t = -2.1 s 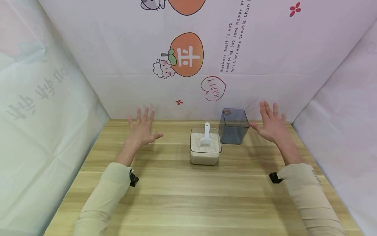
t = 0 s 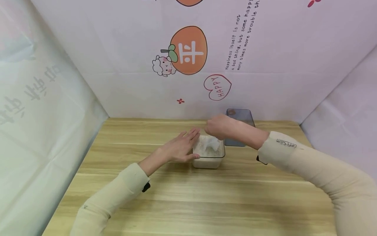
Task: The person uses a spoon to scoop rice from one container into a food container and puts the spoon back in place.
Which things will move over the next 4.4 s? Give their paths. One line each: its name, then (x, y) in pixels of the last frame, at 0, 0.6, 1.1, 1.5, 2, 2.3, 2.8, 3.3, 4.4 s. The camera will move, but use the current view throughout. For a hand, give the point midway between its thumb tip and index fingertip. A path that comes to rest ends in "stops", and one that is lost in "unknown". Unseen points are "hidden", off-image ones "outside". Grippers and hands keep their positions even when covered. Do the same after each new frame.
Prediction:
white plastic scoop: (213, 142) (208, 135) (211, 136) (213, 140) (214, 145) (213, 146) (217, 146) (221, 141) (239, 128)
right hand: (220, 135) (226, 129) (226, 134) (227, 140) (226, 147) (229, 148) (234, 150) (238, 147) (254, 137)

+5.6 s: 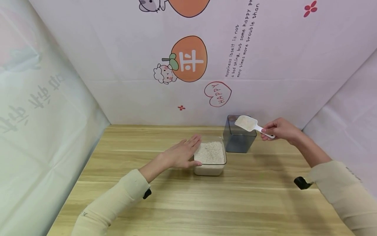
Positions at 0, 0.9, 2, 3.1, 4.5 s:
white plastic scoop: (252, 125) (252, 124) (249, 124) (248, 118) (214, 141)
right hand: (265, 132) (265, 131) (265, 130) (266, 121) (234, 141)

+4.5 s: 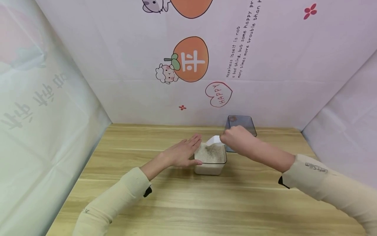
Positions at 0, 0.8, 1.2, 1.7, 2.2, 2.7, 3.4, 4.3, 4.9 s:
white plastic scoop: (214, 140) (210, 144) (209, 144) (213, 144) (219, 151) (220, 153) (220, 153) (217, 152) (220, 148)
right hand: (235, 140) (223, 139) (222, 139) (224, 140) (227, 150) (230, 153) (234, 154) (236, 156) (238, 154)

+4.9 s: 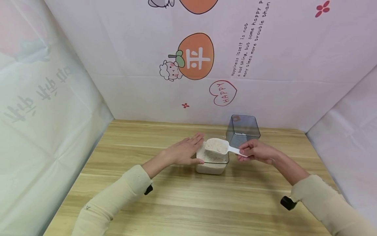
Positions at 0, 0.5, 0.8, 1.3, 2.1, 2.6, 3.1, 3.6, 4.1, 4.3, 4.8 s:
white plastic scoop: (223, 147) (225, 146) (227, 145) (233, 142) (250, 134) (256, 131) (255, 128) stops
right hand: (241, 154) (243, 153) (244, 153) (251, 150) (270, 144) (276, 140) (274, 135) (272, 133) stops

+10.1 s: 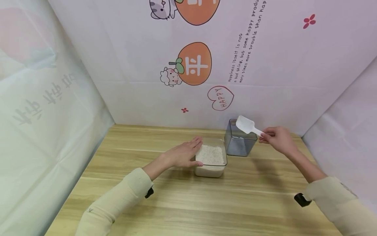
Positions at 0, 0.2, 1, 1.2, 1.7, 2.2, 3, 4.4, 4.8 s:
white plastic scoop: (250, 127) (250, 126) (240, 133) (235, 136) (226, 144) (219, 148) (212, 146) (216, 154) (218, 153)
right hand: (263, 136) (265, 135) (257, 141) (254, 144) (245, 150) (238, 150) (229, 148) (233, 157) (237, 156)

